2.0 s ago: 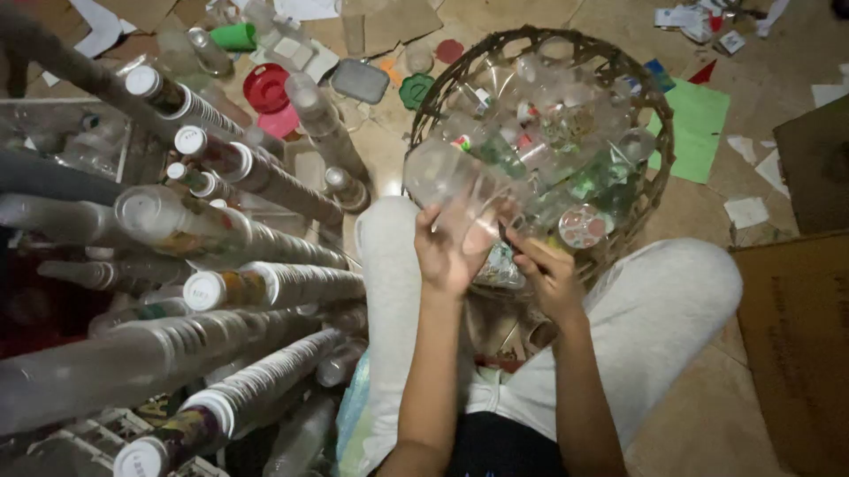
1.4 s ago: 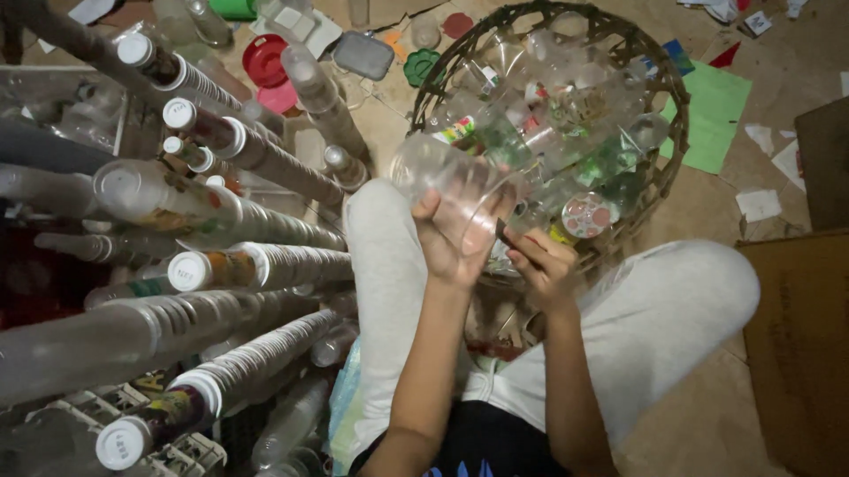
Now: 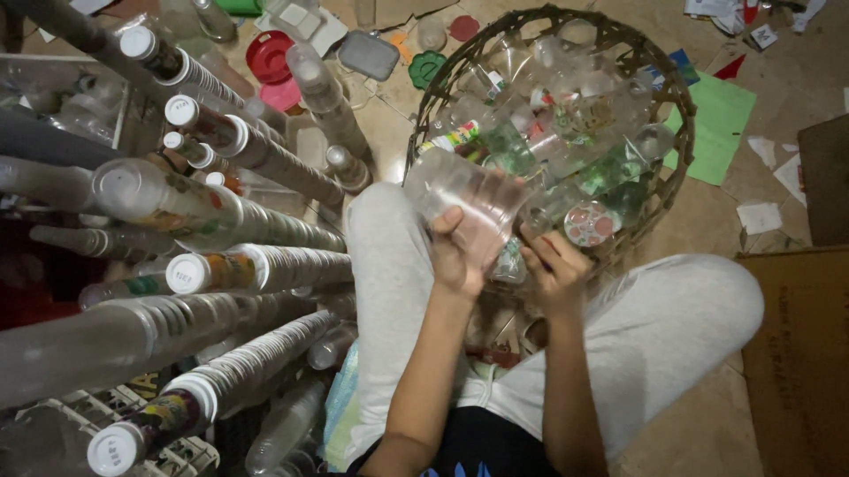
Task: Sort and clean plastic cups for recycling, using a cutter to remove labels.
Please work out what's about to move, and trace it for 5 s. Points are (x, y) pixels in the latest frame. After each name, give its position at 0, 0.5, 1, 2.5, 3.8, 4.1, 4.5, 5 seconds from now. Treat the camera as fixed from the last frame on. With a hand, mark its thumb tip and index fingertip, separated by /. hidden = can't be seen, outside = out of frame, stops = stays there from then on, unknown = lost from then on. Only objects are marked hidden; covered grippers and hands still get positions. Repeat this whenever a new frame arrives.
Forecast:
clear plastic cup: (464, 196) (460, 196) (452, 190) (472, 177) (461, 186) (437, 202) (288, 392) outside
red utility cutter: (536, 246) (534, 241) (538, 242) (538, 244) (535, 203) (528, 184) (484, 173) (481, 175)
left hand: (452, 202)/(474, 172) (434, 192)/(468, 176) (422, 180)/(469, 170) (445, 176)/(486, 150) (429, 173)/(448, 156) (432, 204)/(423, 173) (343, 378)/(267, 367) outside
right hand: (523, 246)/(518, 229) (518, 247)/(512, 227) (517, 250)/(514, 239) (519, 252)/(513, 231) (509, 203)/(530, 170) (512, 180)/(517, 177) (463, 165)/(473, 161) (465, 169)/(467, 167)

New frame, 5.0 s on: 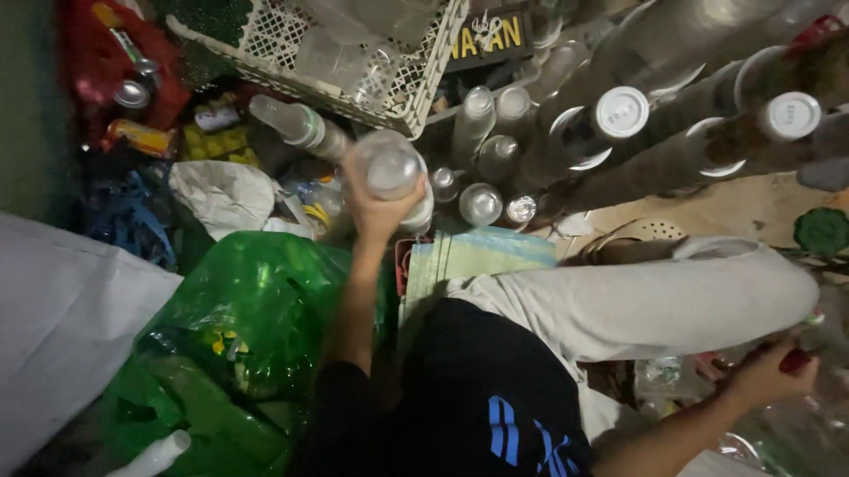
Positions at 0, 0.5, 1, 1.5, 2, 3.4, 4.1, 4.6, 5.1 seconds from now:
clear plastic cup: (387, 168) (398, 180) (406, 208) hidden hidden hidden hidden hidden hidden
red utility cutter: (795, 359) (793, 357) (833, 416) outside outside outside outside outside outside
left hand: (425, 179)/(371, 144) (431, 209)/(376, 163) (514, 345)/(506, 298) (821, 452)/outside (771, 409)/(806, 394) outside outside outside outside
right hand: (796, 339)/(798, 339) (792, 336)/(796, 337) (822, 401)/(833, 395) outside outside outside outside outside outside

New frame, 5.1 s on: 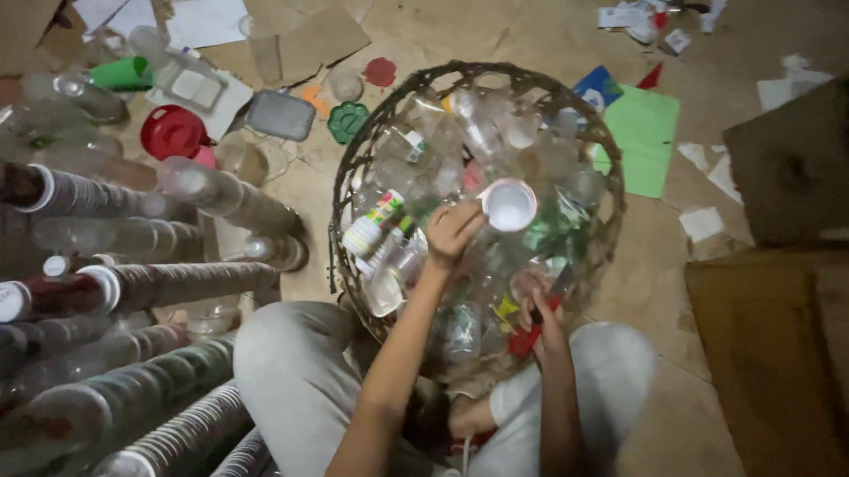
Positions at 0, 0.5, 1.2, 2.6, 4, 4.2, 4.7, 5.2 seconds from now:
red utility cutter: (533, 331) (558, 346) (553, 281) (530, 330) (517, 362) (493, 375) (476, 390) (496, 385)
white cup with colorful fruit label: (504, 205) (561, 342) (525, 346) (470, 314) (439, 330) (412, 331) (386, 370) (403, 398)
left hand: (481, 215)/(490, 215) (526, 320)/(526, 335) (549, 384)/(550, 332) (418, 282)/(443, 263) (436, 285)/(443, 278) (414, 293)/(425, 288) (374, 312)/(387, 286) (403, 322)/(404, 302)
right hand: (541, 290)/(537, 275) (573, 288)/(564, 255) (522, 282)/(539, 268) (488, 331)/(503, 307) (504, 361)/(511, 328) (482, 379)/(474, 344) (458, 397)/(450, 380) (477, 386)/(475, 378)

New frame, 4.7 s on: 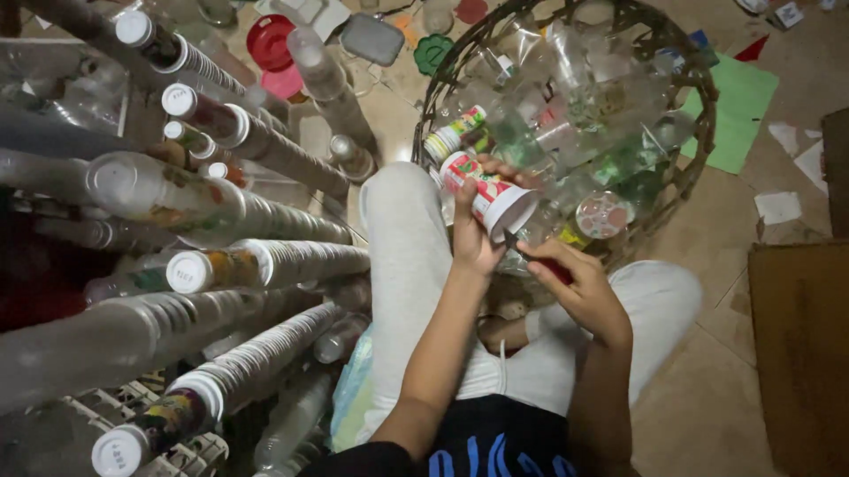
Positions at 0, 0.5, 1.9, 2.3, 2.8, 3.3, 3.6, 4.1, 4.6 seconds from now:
red utility cutter: (547, 264) (566, 262) (564, 264) (568, 256) (632, 250) (593, 257) (582, 253) (574, 250) (573, 247)
white cup with colorful fruit label: (487, 193) (504, 203) (497, 206) (507, 210) (499, 213) (488, 204) (498, 190) (488, 200) (488, 198)
left hand: (468, 176)/(480, 160) (497, 178)/(497, 168) (489, 184)/(497, 172) (491, 187)/(498, 181) (485, 185)/(494, 184) (477, 171)/(489, 171) (480, 168)/(494, 164) (475, 172)/(493, 161) (477, 175)/(490, 165)
right hand: (529, 269)/(523, 254) (548, 262)/(546, 255) (544, 264)/(545, 260) (543, 253)/(547, 250) (612, 241)/(616, 236) (577, 249)/(582, 235) (565, 253)/(566, 233) (561, 252)/(553, 223) (567, 250)/(559, 213)

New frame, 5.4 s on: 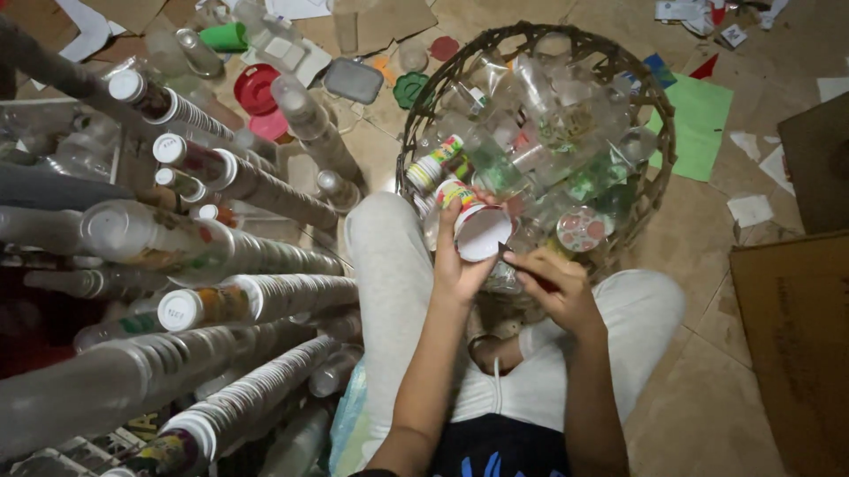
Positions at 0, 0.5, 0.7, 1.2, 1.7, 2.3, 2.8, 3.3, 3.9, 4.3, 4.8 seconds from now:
red utility cutter: (536, 272) (549, 260) (552, 251) (554, 252) (533, 261) (559, 257) (535, 278) (553, 265) (548, 257) (528, 262) (550, 254)
white cup with colorful fruit label: (472, 219) (476, 215) (488, 217) (496, 216) (479, 218) (492, 227) (470, 222) (486, 224) (483, 214) (469, 213) (473, 215)
left hand: (457, 198)/(473, 191) (473, 195)/(486, 190) (485, 199)/(497, 196) (488, 197)/(497, 195) (464, 190)/(476, 196) (485, 202)/(496, 206) (477, 215)/(485, 198) (485, 209)/(502, 205) (474, 202)/(492, 196) (469, 200)/(483, 196) (483, 204)/(499, 205)
right hand: (516, 276)/(509, 257) (524, 267)/(515, 254) (532, 263)/(525, 246) (537, 262)/(527, 237) (514, 267)/(506, 254) (530, 262)/(526, 249) (517, 279)/(508, 269) (530, 263)/(525, 252) (530, 257)/(525, 250) (513, 265)/(505, 254) (522, 258)/(516, 248)

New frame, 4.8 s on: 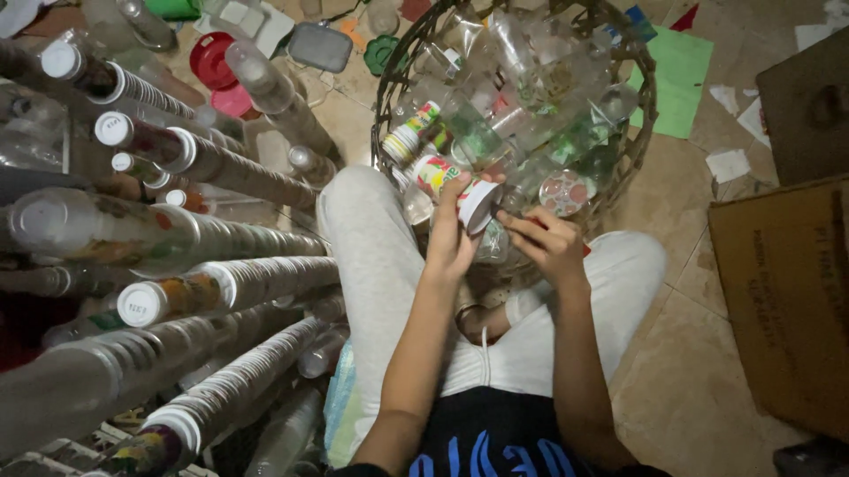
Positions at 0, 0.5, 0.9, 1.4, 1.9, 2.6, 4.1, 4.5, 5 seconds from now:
red utility cutter: (536, 225) (529, 235) (522, 246) (537, 244) (528, 257) (526, 260) (550, 248) (539, 248) (525, 240)
white cup with colorful fruit label: (455, 189) (445, 192) (467, 201) (475, 210) (467, 221) (468, 224) (478, 229) (476, 227) (459, 212)
left hand: (465, 177)/(482, 178) (434, 171)/(450, 175) (479, 190)/(483, 182) (506, 207)/(494, 186) (518, 218)/(490, 197) (521, 223)/(488, 196) (521, 244)/(462, 176) (522, 254)/(460, 171) (494, 251)/(446, 162)
right hand: (508, 231)/(501, 221) (509, 240)/(502, 228) (498, 246)/(492, 230) (511, 249)/(505, 232) (502, 275)/(497, 259) (511, 272)/(510, 266) (532, 246)/(533, 235) (520, 257)/(525, 251) (511, 252)/(512, 235)

